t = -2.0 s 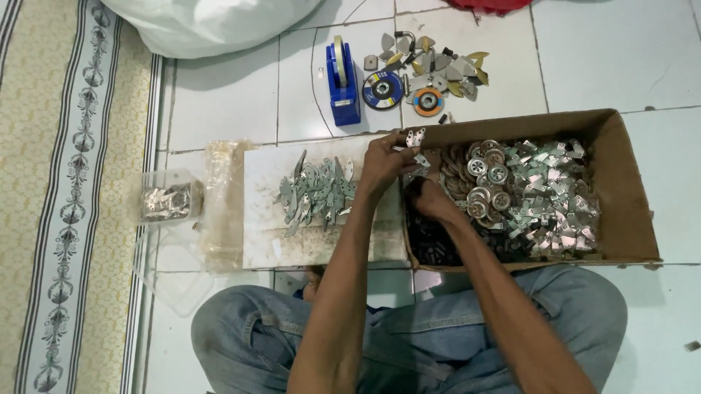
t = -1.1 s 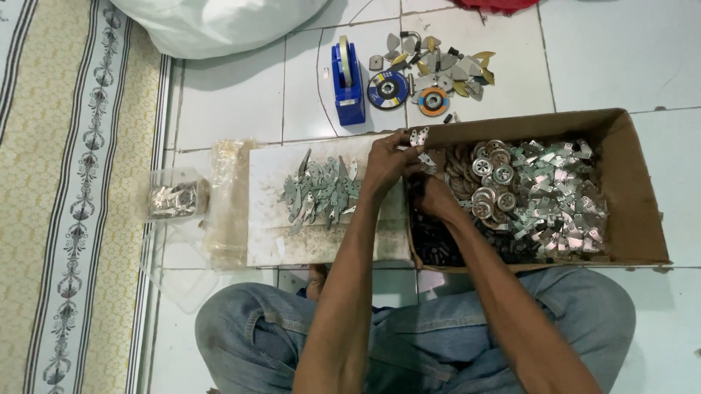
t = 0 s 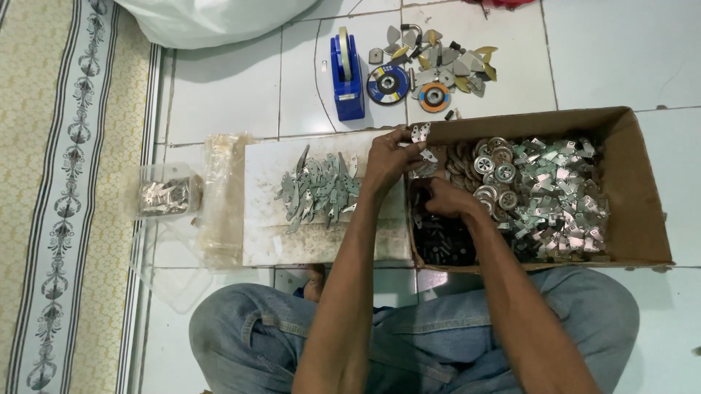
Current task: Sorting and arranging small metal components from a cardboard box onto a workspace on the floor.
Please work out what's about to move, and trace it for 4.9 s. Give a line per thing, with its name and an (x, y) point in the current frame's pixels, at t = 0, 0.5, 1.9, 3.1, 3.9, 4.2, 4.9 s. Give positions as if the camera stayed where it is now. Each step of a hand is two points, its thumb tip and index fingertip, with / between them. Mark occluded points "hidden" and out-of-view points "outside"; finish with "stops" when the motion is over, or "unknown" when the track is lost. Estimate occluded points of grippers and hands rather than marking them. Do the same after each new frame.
bunch of flat silver metal plates: (423, 142) (426, 142) (311, 209) hidden hidden hidden hidden
left hand: (425, 144)/(418, 140) (428, 143)/(423, 136) (311, 216)/(304, 204) (440, 203)/(445, 193) (440, 199)/(440, 187) (452, 195)/(446, 193) (451, 191)/(449, 195)
right hand: (422, 212)/(435, 205) (438, 210)/(436, 184) (343, 204)/(349, 189) (487, 189)/(488, 188) (484, 199)/(484, 186) (472, 190)/(472, 179) (494, 202)/(499, 200)

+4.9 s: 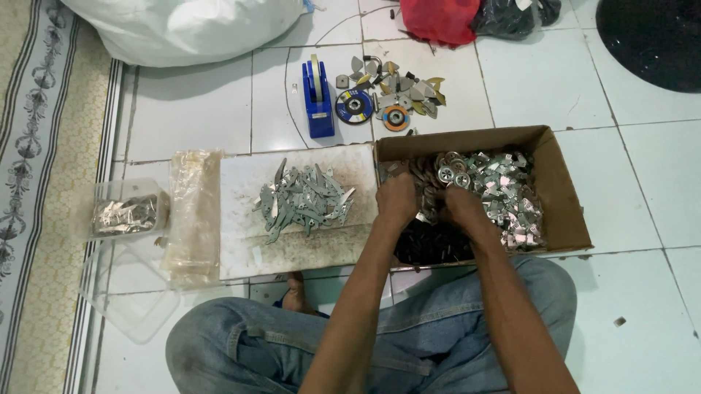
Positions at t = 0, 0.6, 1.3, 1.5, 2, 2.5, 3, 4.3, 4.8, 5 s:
bunch of flat silver metal plates: (421, 201) (419, 193) (419, 184) (422, 182) (340, 193) (284, 193) hidden hidden hidden hidden
left hand: (409, 192)/(407, 196) (410, 191)/(407, 195) (410, 186)/(404, 195) (414, 185)/(408, 187) (342, 194)/(333, 186) (282, 203)/(282, 197) (384, 188)/(388, 179) (389, 204)/(389, 204) stops
right hand: (442, 206)/(445, 205) (433, 203)/(438, 207) (440, 198)/(443, 191) (435, 190)/(437, 185) (349, 187)/(350, 180) (386, 179)/(384, 173) (415, 206)/(423, 207) (423, 200)/(428, 204) (435, 206)/(435, 205) (441, 206)/(442, 206)

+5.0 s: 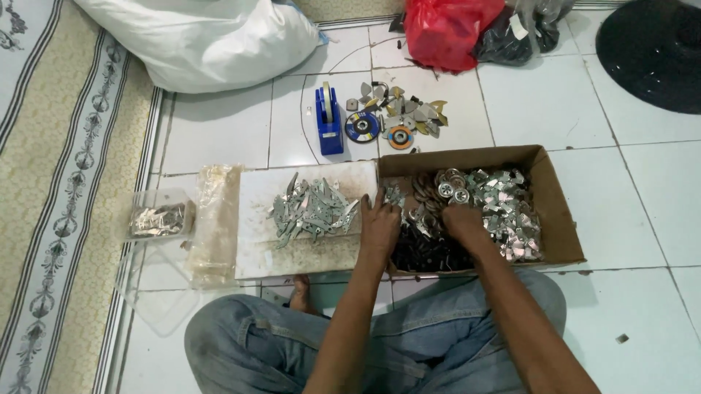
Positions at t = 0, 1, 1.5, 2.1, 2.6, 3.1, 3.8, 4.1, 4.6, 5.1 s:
bunch of pointed silver metal plates: (394, 196) (394, 196) (394, 196) (394, 196) (394, 196) (402, 190) (418, 185) (407, 184) (399, 185) (400, 186)
left hand: (394, 213)/(395, 213) (406, 214)/(408, 203) (409, 212)/(405, 211) (401, 214)/(401, 210) (403, 212)/(404, 209) (413, 202)/(411, 192) (416, 192)/(411, 188) (411, 191)/(406, 188) (399, 192)/(397, 188) (402, 194)/(400, 190)
right hand: (451, 221)/(452, 221) (429, 207)/(418, 205) (431, 207)/(423, 207) (431, 212)/(429, 197) (428, 228)/(429, 221) (442, 212)/(438, 199) (430, 183)/(425, 181) (417, 219)/(413, 209) (418, 226)/(415, 213) (420, 217)/(421, 218)

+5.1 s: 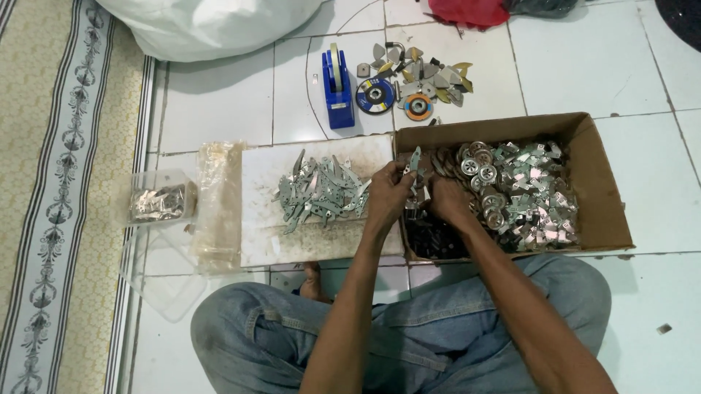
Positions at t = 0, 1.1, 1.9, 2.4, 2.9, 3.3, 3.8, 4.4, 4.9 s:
bunch of pointed silver metal plates: (414, 165) (414, 166) (420, 174) (328, 180) (311, 184) hidden hidden hidden hidden
left hand: (417, 174)/(414, 169) (414, 174)/(412, 169) (415, 180)/(412, 174) (329, 187)/(321, 183) (313, 187)/(308, 181) (409, 197)/(412, 177) (409, 193)/(417, 178) (407, 190)/(413, 167) (427, 180)/(432, 177)
right hand: (434, 194)/(436, 195) (428, 205)/(428, 196) (431, 183)/(431, 182) (339, 193)/(343, 187) (384, 174)/(380, 165) (432, 186)/(423, 175) (433, 178)/(420, 160) (431, 163)/(418, 153) (425, 173)/(423, 166)

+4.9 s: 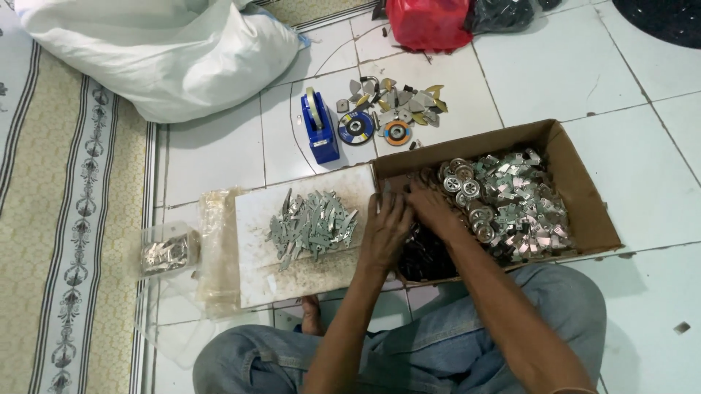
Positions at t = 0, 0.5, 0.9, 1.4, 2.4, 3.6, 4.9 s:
left hand: (404, 206)/(408, 203) (397, 206)/(403, 213) (404, 200)/(403, 207) (399, 203)/(400, 202) (407, 216)/(405, 213) (407, 218)/(405, 219) (415, 228)/(415, 231)
right hand: (410, 196)/(407, 190) (415, 202)/(407, 198) (416, 205)/(418, 204) (420, 216)/(422, 209) (426, 210)/(430, 218) (443, 211)/(437, 202) (429, 211)/(433, 217)

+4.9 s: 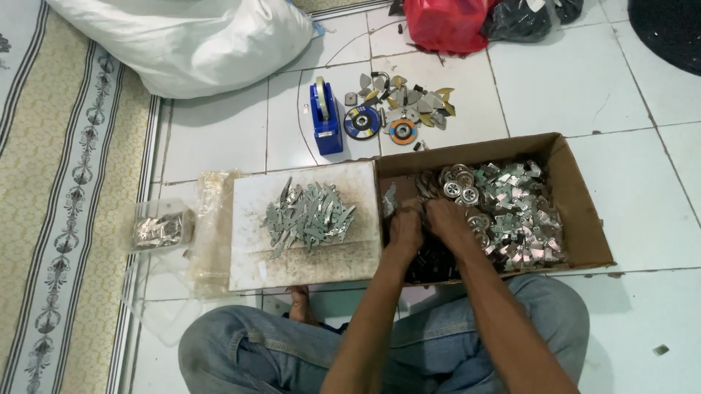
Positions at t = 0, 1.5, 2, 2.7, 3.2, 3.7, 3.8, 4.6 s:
small bunch of silver metal pieces: (423, 219) (433, 199) (343, 211) (300, 210) hidden hidden hidden hidden
left hand: (417, 226)/(416, 229) (419, 205)/(420, 199) (336, 214)/(330, 201) (312, 212)/(301, 199) (402, 212)/(409, 195) (410, 210)/(409, 195) (409, 209)/(409, 192) (403, 197)/(409, 188)
right hand: (432, 210)/(435, 217) (439, 198)/(446, 193) (356, 206)/(359, 202) (373, 204)/(367, 193) (409, 200)/(409, 197) (407, 214)/(412, 210) (406, 215)/(411, 211) (413, 201)/(407, 187)

